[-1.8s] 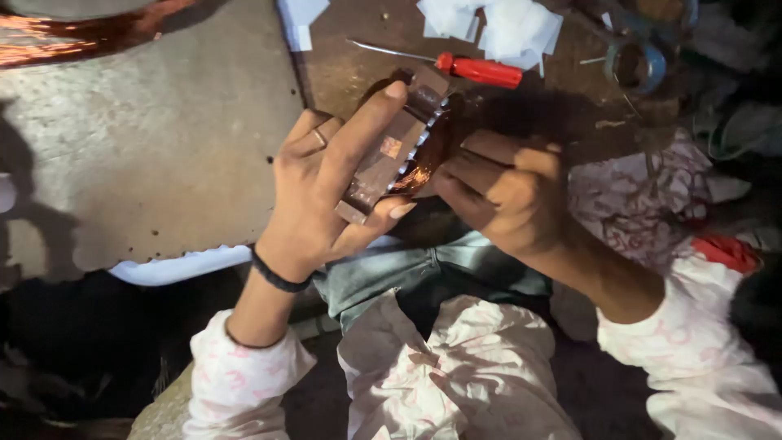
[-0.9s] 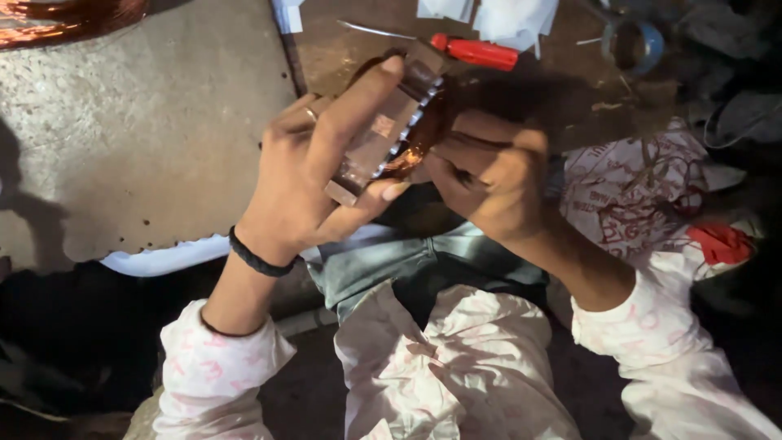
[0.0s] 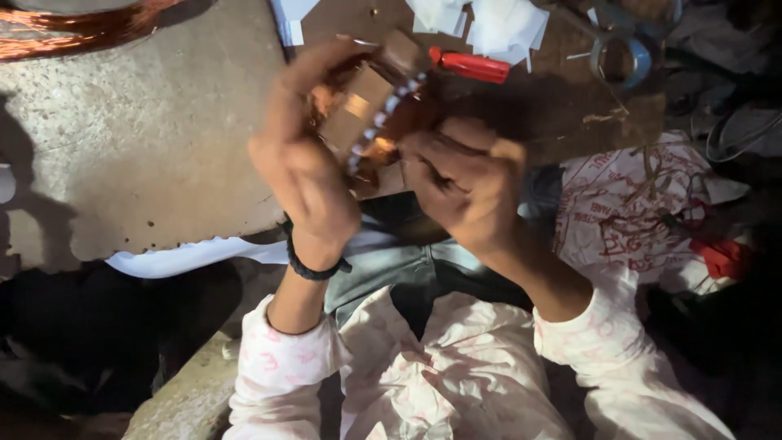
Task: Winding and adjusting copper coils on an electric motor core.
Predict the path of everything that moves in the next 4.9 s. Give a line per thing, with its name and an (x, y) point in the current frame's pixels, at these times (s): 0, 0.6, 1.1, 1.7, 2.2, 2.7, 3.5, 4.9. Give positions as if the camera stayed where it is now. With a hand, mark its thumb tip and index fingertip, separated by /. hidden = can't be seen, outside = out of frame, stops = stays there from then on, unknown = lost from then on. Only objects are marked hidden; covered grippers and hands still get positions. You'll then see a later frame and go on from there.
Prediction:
motor stator core with copper coils: (365, 110) (366, 121) (354, 112) (356, 111) (361, 118) (372, 90) (397, 100) (405, 111)
left hand: (295, 152)/(336, 47) (388, 178)/(328, 53) (376, 171)/(320, 50) (358, 168)/(321, 60) (359, 190)/(321, 56) (376, 140)/(322, 36) (464, 115)/outside (464, 114)/(429, 56)
right hand: (416, 148)/(406, 139) (420, 148)/(422, 143) (400, 147)/(402, 135) (405, 142)/(397, 148) (428, 168)/(404, 157) (432, 140)/(406, 115) (409, 258)/(402, 173) (390, 178)/(385, 177)

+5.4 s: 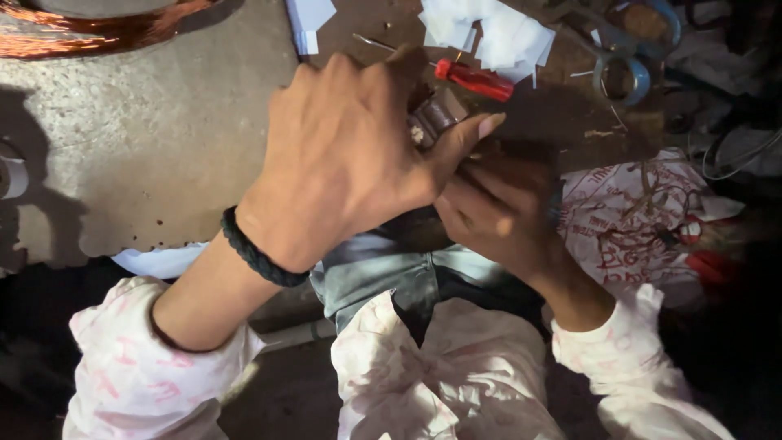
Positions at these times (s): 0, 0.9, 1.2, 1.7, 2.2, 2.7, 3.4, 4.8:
motor stator core with copper coils: (428, 125) (443, 131) (421, 150) (396, 151) (378, 151) (380, 154) (378, 151) (376, 159)
left hand: (485, 124)/(422, 84) (505, 148)/(447, 66) (344, 188)/(266, 28) (469, 237)/(316, 120) (377, 234)/(372, 51) (358, 210)/(348, 171) (351, 199)/(351, 162) (349, 218)/(355, 169)
right hand: (440, 174)/(434, 173) (491, 263)/(495, 250) (524, 272)/(533, 245) (405, 261)/(469, 174) (470, 196)/(458, 167) (444, 161)/(415, 157) (443, 164)/(433, 152) (447, 176)/(427, 155)

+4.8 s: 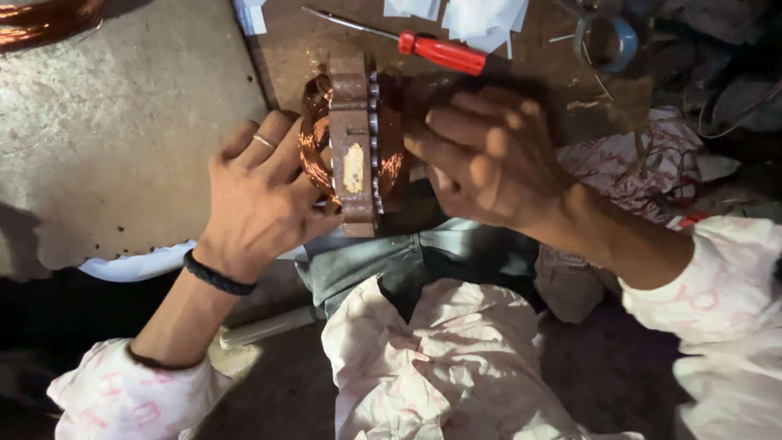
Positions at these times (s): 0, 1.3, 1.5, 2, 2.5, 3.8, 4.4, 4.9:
motor stator core with copper coils: (353, 144) (353, 132) (351, 131) (345, 124) (350, 126) (363, 135) (357, 130) (350, 132)
left hand: (332, 209)/(332, 157) (340, 197)/(338, 146) (348, 193)/(336, 147) (356, 191)/(337, 150) (359, 198)/(331, 153) (325, 152)/(333, 126) (335, 139)/(343, 115) (346, 129)/(344, 120)
right hand: (431, 156)/(406, 136) (429, 139)/(409, 121) (423, 152)/(409, 129) (434, 112)/(430, 81) (413, 111)/(416, 80) (417, 158)/(419, 135) (449, 148)/(413, 131) (451, 173)/(421, 149)

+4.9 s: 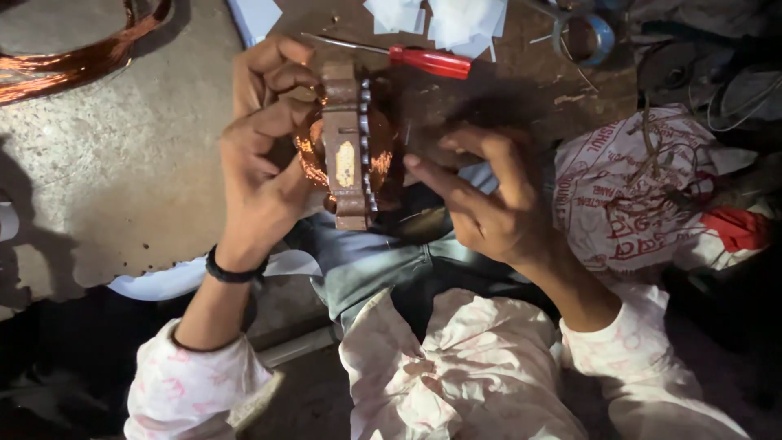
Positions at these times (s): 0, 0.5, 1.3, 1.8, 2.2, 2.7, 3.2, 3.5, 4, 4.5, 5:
motor stator core with copper coils: (346, 147) (349, 139) (340, 144) (344, 142) (336, 142) (335, 153) (350, 158) (346, 161) (350, 153) (350, 163) (337, 154)
left hand: (341, 143)/(339, 135) (337, 151)/(343, 111) (351, 159)/(364, 125) (337, 146)/(348, 117) (313, 153)/(320, 120) (308, 154)/(318, 125) (303, 177)/(310, 145) (307, 161)/(309, 148) (311, 191)/(293, 170) (331, 157)/(320, 148) (313, 161)/(316, 127)
right hand: (448, 179)/(415, 158) (440, 179)/(396, 151) (422, 161)/(401, 146) (419, 166)/(397, 147) (387, 147)/(381, 132) (387, 144)/(410, 136) (404, 165)/(401, 143) (391, 160)/(405, 157) (403, 163)/(403, 146) (421, 172)/(415, 165) (395, 158)/(395, 137)

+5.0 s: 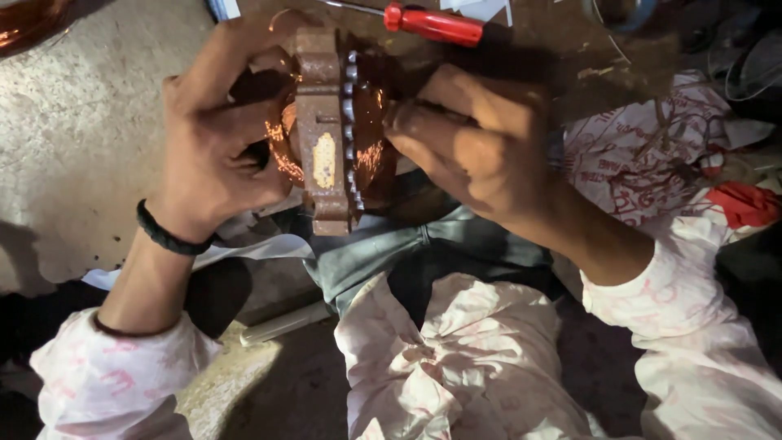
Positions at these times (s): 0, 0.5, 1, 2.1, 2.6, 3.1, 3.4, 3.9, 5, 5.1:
motor stator core with copper coils: (328, 132) (322, 131) (332, 136) (355, 124) (346, 112) (347, 117) (333, 125) (334, 122) (323, 121) (327, 119)
left hand: (301, 140)/(303, 101) (276, 168)/(260, 157) (301, 152)/(314, 104) (287, 146)/(274, 135) (286, 157)/(269, 142) (284, 156)/(270, 142) (289, 153)/(272, 136) (302, 139)/(303, 102) (316, 138)/(313, 100) (314, 139)/(302, 100)
right hand: (393, 136)/(393, 112) (389, 132)/(396, 120) (397, 132)/(405, 128) (440, 154)/(427, 133) (427, 117)/(448, 27) (400, 116)/(393, 31) (465, 97)/(452, 83) (428, 129)/(412, 95) (373, 139)/(381, 117) (376, 131)/(393, 122)

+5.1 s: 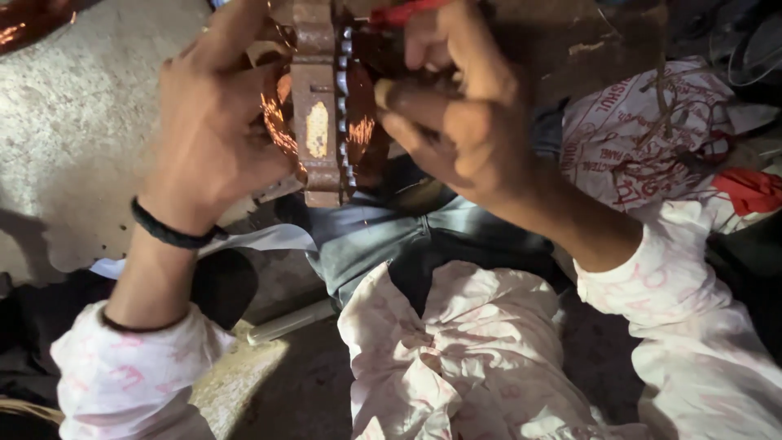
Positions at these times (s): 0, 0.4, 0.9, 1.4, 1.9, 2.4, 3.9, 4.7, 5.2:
motor stator core with copper coils: (319, 103) (324, 119) (324, 105) (338, 116) (335, 111) (313, 101) (343, 104) (347, 96) (343, 101)
red-handled screwdriver: (386, 17) (386, 17) (379, 14) (582, 79) (529, 127) (495, 158) (464, 148) (431, 145) (425, 149)
left hand: (307, 125)/(293, 84) (285, 130)/(290, 104) (310, 197)/(276, 161) (319, 191)/(302, 129) (325, 184)/(304, 114) (325, 190)/(294, 114) (271, 113)/(305, 88) (302, 106)/(305, 83) (308, 132)/(290, 86)
right hand: (369, 113)/(386, 104) (391, 117)/(391, 105) (428, 34)/outside (553, 125)/(546, 76) (381, 186)/(365, 166) (473, 194)/(481, 138) (463, 165)/(422, 136) (447, 155)/(399, 133) (455, 191)/(431, 162)

